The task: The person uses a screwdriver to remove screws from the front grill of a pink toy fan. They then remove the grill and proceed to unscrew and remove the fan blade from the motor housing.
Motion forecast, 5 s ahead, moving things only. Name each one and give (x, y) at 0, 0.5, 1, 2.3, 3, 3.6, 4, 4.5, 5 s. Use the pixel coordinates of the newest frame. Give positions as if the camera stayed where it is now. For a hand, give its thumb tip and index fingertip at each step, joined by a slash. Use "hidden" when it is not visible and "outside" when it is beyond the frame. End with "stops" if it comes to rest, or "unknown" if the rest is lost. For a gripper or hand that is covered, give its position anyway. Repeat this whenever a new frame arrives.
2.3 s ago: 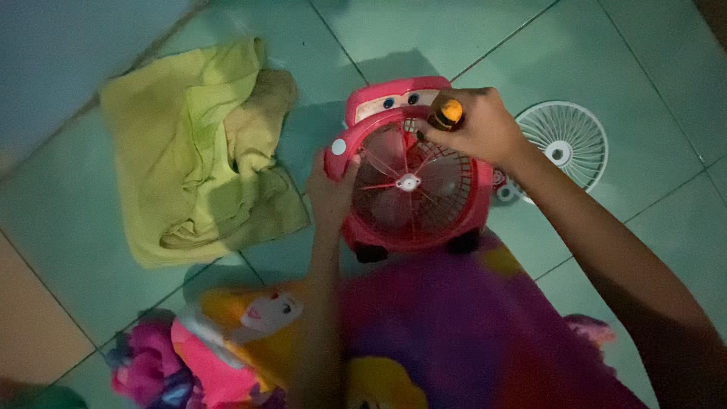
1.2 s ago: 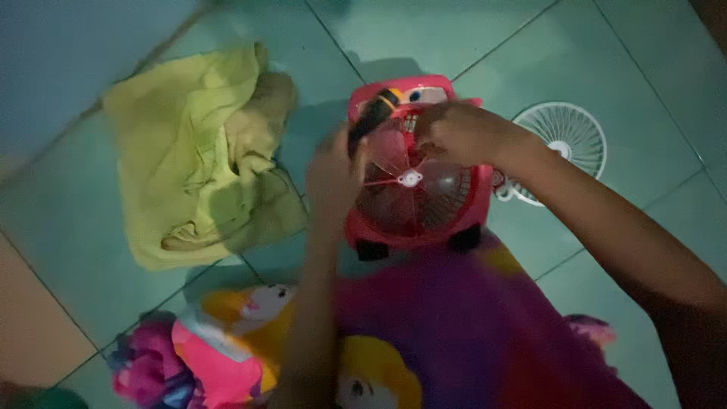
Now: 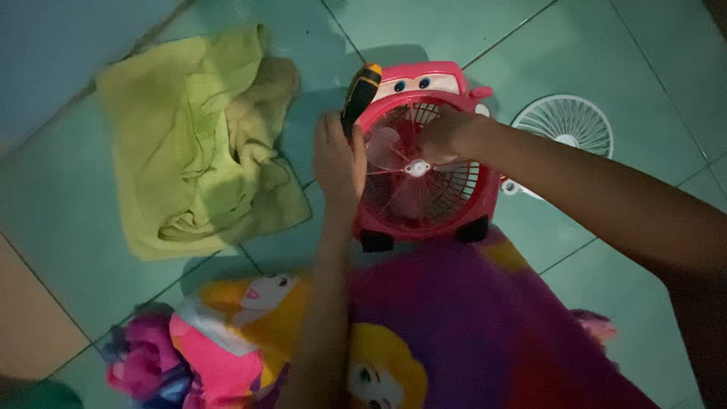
pink car-shaped fan: (418, 158) (418, 159) (417, 158) (419, 148) (428, 130) (425, 131) stops
black and orange screwdriver: (359, 98) (359, 97) (357, 96) (319, 107) (350, 115) (337, 112) (329, 114) stops
left hand: (355, 127)/(340, 121) (356, 123)/(340, 116) (355, 123)/(338, 114) (368, 137)/(335, 133) (381, 139)/(347, 132) stops
right hand: (436, 158)/(436, 156) (426, 161)/(421, 155) (431, 158)/(428, 152) (462, 148)/(453, 130) (448, 138)/(432, 116) (432, 122)/(410, 108) (442, 126)/(444, 121) (432, 131)/(422, 122) (429, 125)/(424, 124)

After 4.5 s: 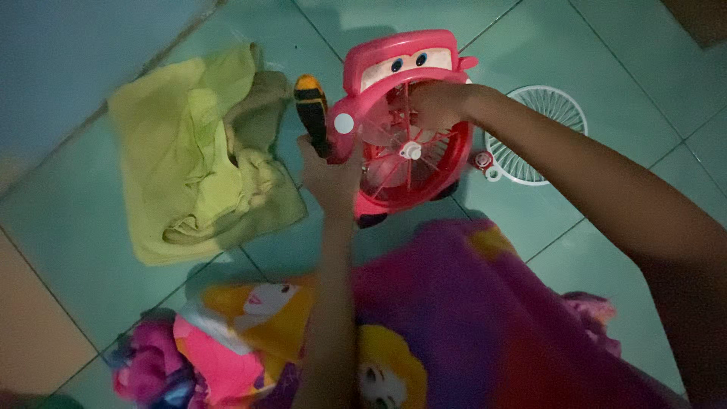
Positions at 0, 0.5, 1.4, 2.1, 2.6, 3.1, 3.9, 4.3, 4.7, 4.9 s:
pink car-shaped fan: (404, 126) (406, 127) (406, 126) (397, 130) (391, 135) (395, 133) (388, 133) stops
black and orange screwdriver: (312, 115) (316, 114) (313, 112) (292, 110) (293, 109) (277, 112) (348, 146) (349, 150) (353, 147) (359, 147)
small metal screw: hidden hidden hidden (436, 97) (447, 146) (481, 150) hidden hidden hidden hidden
left hand: (363, 132)/(323, 133) (364, 133)/(325, 132) (363, 129)/(324, 131) (346, 131)/(308, 130) (341, 130)/(309, 128) (333, 118)/(294, 113) (381, 165)/(354, 149) (383, 167)/(356, 153) (383, 169)/(369, 157) (388, 168)/(373, 156)
right hand: (419, 129)/(409, 122) (416, 124)/(411, 124) (409, 125)/(397, 120) (444, 104)/(442, 93) (467, 131)/(456, 132) (494, 152)/(489, 148) (488, 180)/(493, 171) (489, 172)/(489, 162) stops

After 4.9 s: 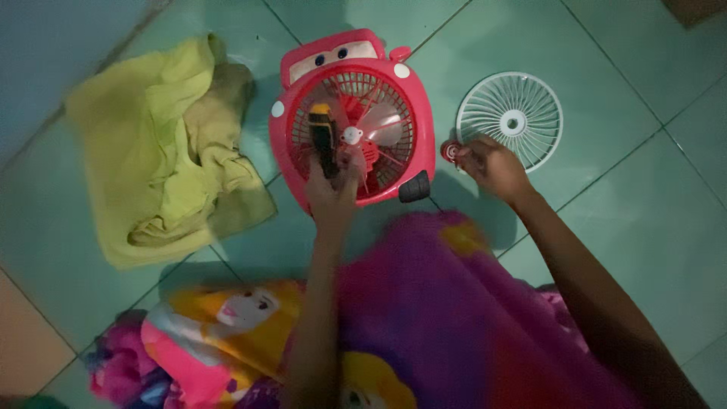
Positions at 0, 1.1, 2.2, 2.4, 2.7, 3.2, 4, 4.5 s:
pink car-shaped fan: (352, 122) (352, 124) (366, 121) (364, 120) (351, 126) (350, 117) (351, 108) (351, 106)
black and orange screwdriver: (324, 141) (316, 140) (449, 175) (435, 184) (411, 214) (430, 188) (417, 144) (403, 137)
left hand: (354, 162)/(339, 149) (330, 161)/(327, 150) (307, 125)/(290, 119) (308, 128)/(286, 124) (294, 154)/(276, 152) (296, 149)/(277, 146) (303, 135)/(275, 131) (300, 129)/(275, 124)
right hand: (460, 162)/(465, 154) (466, 158)/(469, 151) (441, 187)/(446, 162) (423, 198)/(442, 167) (400, 226)/(413, 196) (420, 202)/(432, 171) (403, 151)/(420, 135) (390, 142)/(416, 145)

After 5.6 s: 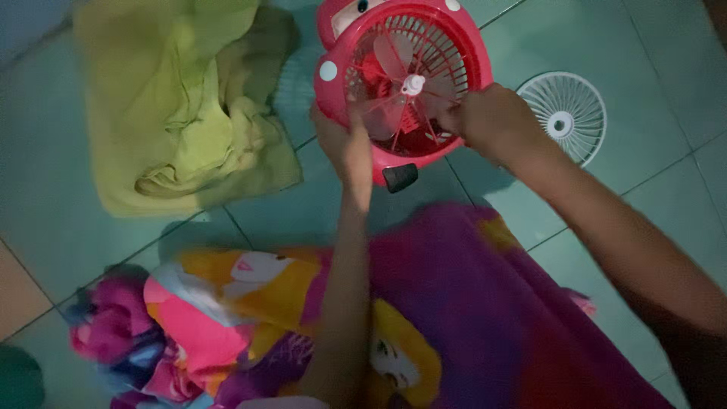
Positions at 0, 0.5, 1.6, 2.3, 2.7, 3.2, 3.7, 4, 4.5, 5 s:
pink car-shaped fan: (403, 78) (406, 79) (410, 79) (412, 81) stops
black and orange screwdriver: (452, 115) (451, 111) (452, 120) (454, 134) (460, 124) (458, 126) (455, 127) (448, 114) (449, 128) (448, 120)
left hand: (350, 95)/(321, 91) (356, 95)/(332, 88) (358, 101)/(333, 87) (358, 94)/(335, 86) (363, 92)/(331, 84) (365, 95)/(342, 88) (363, 101)/(329, 91) stops
right hand: (454, 129)/(452, 118) (477, 141)/(432, 129) (464, 131)/(449, 119) (455, 150)/(443, 123) (462, 138)/(458, 123) (482, 137)/(443, 127) (462, 130)/(469, 123) (476, 140)/(436, 117) (456, 130)/(484, 134) (473, 145)/(435, 142)

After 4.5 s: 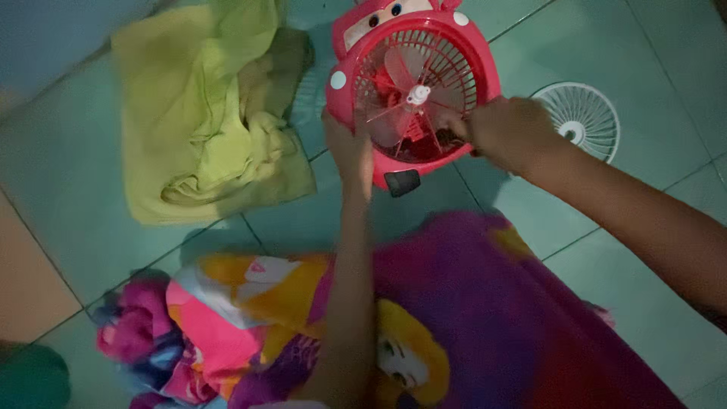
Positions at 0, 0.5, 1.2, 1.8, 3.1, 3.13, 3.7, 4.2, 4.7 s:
left hand: (360, 104)/(337, 95) (361, 107)/(336, 98) (458, 161)/(399, 104) (459, 157)/(393, 106) (460, 159)/(396, 106) (460, 161)/(396, 106) (461, 165)/(401, 110) (464, 166)/(405, 107) (461, 166)/(399, 108)
right hand: (458, 135)/(486, 139) (474, 150)/(437, 147) (481, 137)/(443, 123) (450, 129)/(458, 128) (464, 135)/(476, 127) (463, 135)/(476, 128) (451, 158)/(465, 106) (470, 145)/(451, 116) (454, 137)/(485, 107)

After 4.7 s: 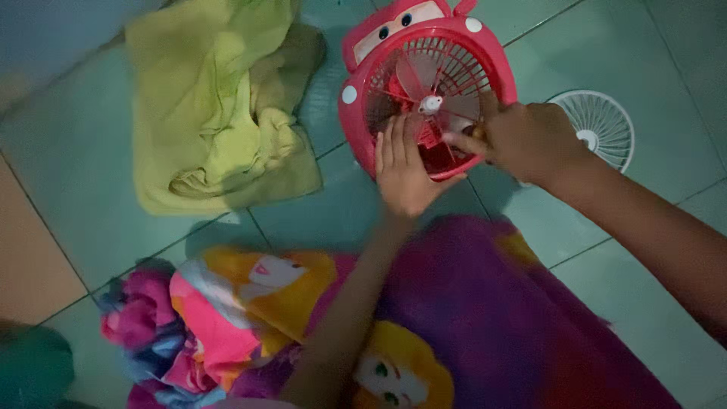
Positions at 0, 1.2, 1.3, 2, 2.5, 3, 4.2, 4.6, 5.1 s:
black and orange screwdriver: (471, 133) (467, 142) (468, 138) (464, 145) (468, 146) (462, 138) (447, 138) (444, 136) (443, 122)
left hand: (468, 173)/(407, 113) (473, 166)/(413, 108) (475, 168)/(412, 108) (463, 179)/(418, 109) (455, 163)/(455, 112) (461, 158)/(469, 123) (450, 155)/(442, 133) (456, 151)/(442, 119) (453, 152)/(454, 124)
right hand: (462, 145)/(495, 115) (483, 157)/(461, 139) (498, 162)/(468, 154) (477, 157)/(462, 129) (485, 153)/(489, 89) (453, 139)/(482, 134) (443, 153)/(432, 138) (455, 145)/(449, 129) (470, 144)/(445, 138)

